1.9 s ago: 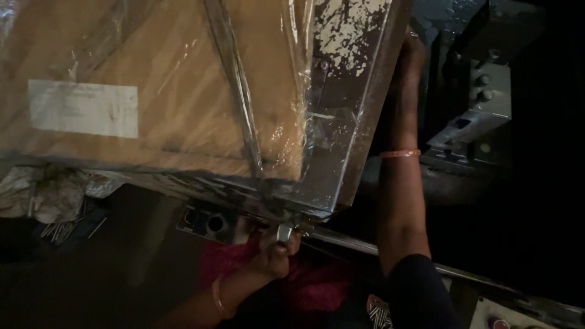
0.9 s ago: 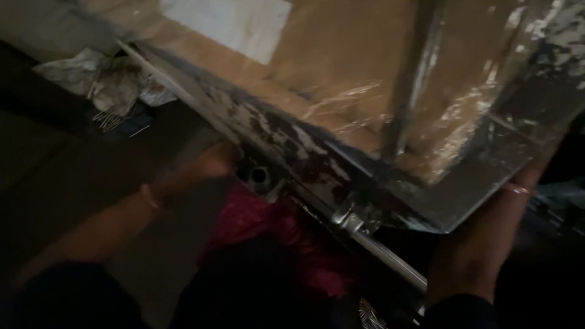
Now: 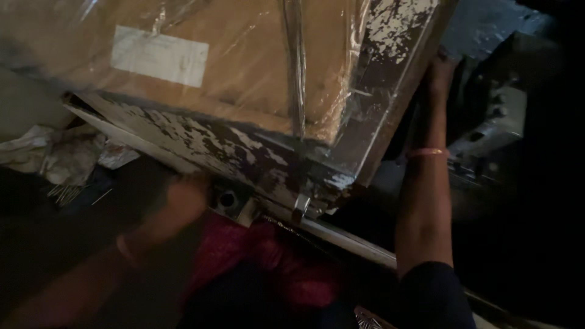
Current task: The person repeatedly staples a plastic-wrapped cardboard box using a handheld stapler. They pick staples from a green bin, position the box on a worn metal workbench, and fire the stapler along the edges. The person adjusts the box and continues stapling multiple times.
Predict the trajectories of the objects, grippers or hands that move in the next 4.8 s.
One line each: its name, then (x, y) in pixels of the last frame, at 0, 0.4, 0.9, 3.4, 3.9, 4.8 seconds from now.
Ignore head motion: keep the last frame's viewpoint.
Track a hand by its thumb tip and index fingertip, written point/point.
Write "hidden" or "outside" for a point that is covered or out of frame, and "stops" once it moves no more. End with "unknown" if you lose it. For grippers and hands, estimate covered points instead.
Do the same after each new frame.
sliding machine door with plastic-wrapped cardboard cover: (201, 73) (209, 75) (254, 114) (385, 128) stops
left hand: (209, 193)/(208, 185) (313, 213)/(301, 184) (329, 195)/(320, 169) unknown
right hand: (427, 50)/(419, 48) (404, 105)/(416, 104) (461, 274)/(475, 267) (561, 152)/(565, 174) (571, 156)/outside (533, 136)/(567, 84)

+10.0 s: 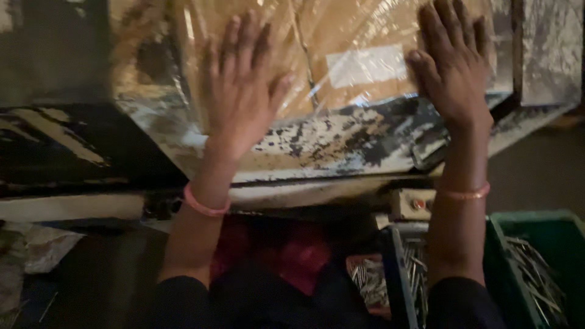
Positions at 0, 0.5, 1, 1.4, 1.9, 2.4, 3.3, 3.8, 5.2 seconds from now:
sliding machine door with plastic-wrapped cardboard cover: (315, 73) (315, 73) (315, 73) (315, 73) (300, 117) (287, 151) (227, 116) (168, 61) (195, 36)
small steel pin: hidden hidden hidden hidden hidden (426, 255) (438, 228) (347, 79) hidden
left hand: (290, 74)/(263, 23) (280, 68)/(253, 24) (310, 133)/(295, 86) (410, 160)/(401, 148) unknown

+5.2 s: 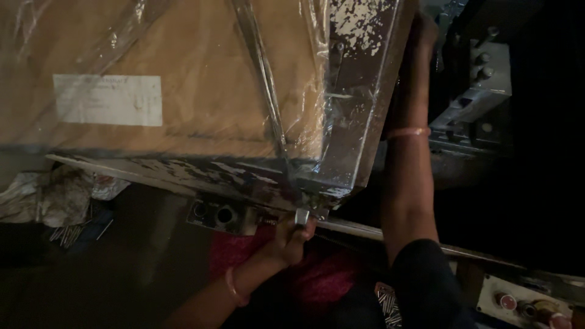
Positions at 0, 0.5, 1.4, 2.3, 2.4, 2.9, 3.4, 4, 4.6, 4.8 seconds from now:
sliding machine door with plastic-wrapped cardboard cover: (174, 96) (177, 112) (177, 112) (177, 112) (177, 112) (177, 112) (198, 124) (278, 158) (329, 162) (348, 152)
left hand: (307, 230)/(306, 235) (264, 221)/(271, 213) (226, 186)/(218, 180) (201, 205)/(204, 216) (203, 207)/(203, 215) (213, 213)/(208, 203) (328, 226)/(314, 198) (380, 238)/(349, 196) (477, 272)/(494, 214) (480, 270)/(508, 219)
right hand: (419, 11)/(401, 17) (410, 19)/(404, 14) (415, 28)/(407, 21) (399, 21)/(396, 14) (398, 19)/(391, 19) (394, 6)/(397, 3) (403, 129)/(411, 124) (472, 270)/(492, 254) outside outside

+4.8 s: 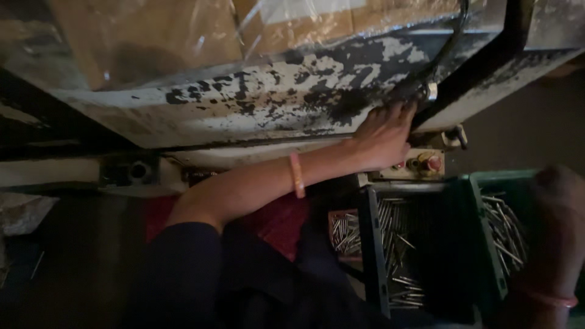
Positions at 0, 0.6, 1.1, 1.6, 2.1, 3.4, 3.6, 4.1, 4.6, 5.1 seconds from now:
sliding machine door with plastic-wrapped cardboard cover: (274, 64) outside stops
left hand: (400, 143)/(411, 94) outside outside outside outside outside outside outside stops
right hand: (512, 175)/(526, 179) outside outside outside outside outside outside outside outside outside

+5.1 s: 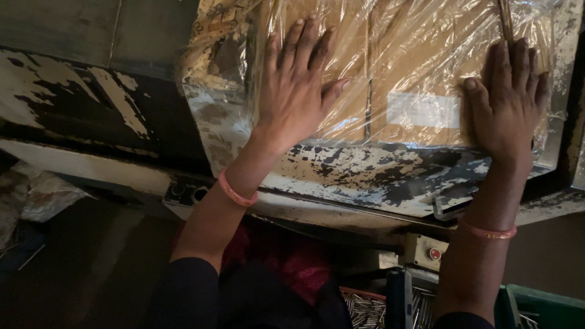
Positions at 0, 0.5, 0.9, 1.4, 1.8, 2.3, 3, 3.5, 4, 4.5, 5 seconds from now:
sliding machine door with plastic-wrapped cardboard cover: (373, 98) (373, 98) (373, 98) (373, 98) (373, 98) (373, 98) (373, 98) (373, 98) (387, 168) (389, 167) (354, 145)
small steel pin: hidden hidden hidden hidden hidden hidden hidden hidden hidden (421, 291) (449, 272)
left hand: (344, 80)/(325, 30) (345, 79)/(324, 29) (343, 78)/(325, 27) (343, 75)/(326, 24) (342, 75)/(326, 25) (336, 85)/(321, 40) (428, 205)/(439, 183) (458, 216)/(457, 191) (458, 199)/(448, 201) (467, 199)/(461, 204) (442, 192)/(431, 193)
right hand: (474, 78)/(507, 41) (473, 77)/(506, 39) (473, 76)/(505, 38) (474, 75)/(507, 36) (473, 74)/(511, 35) (479, 108)/(479, 111) (424, 317)/(433, 314) outside/(415, 326) (428, 304)/(432, 299) (416, 297)/(422, 288) (448, 284)/(449, 279)

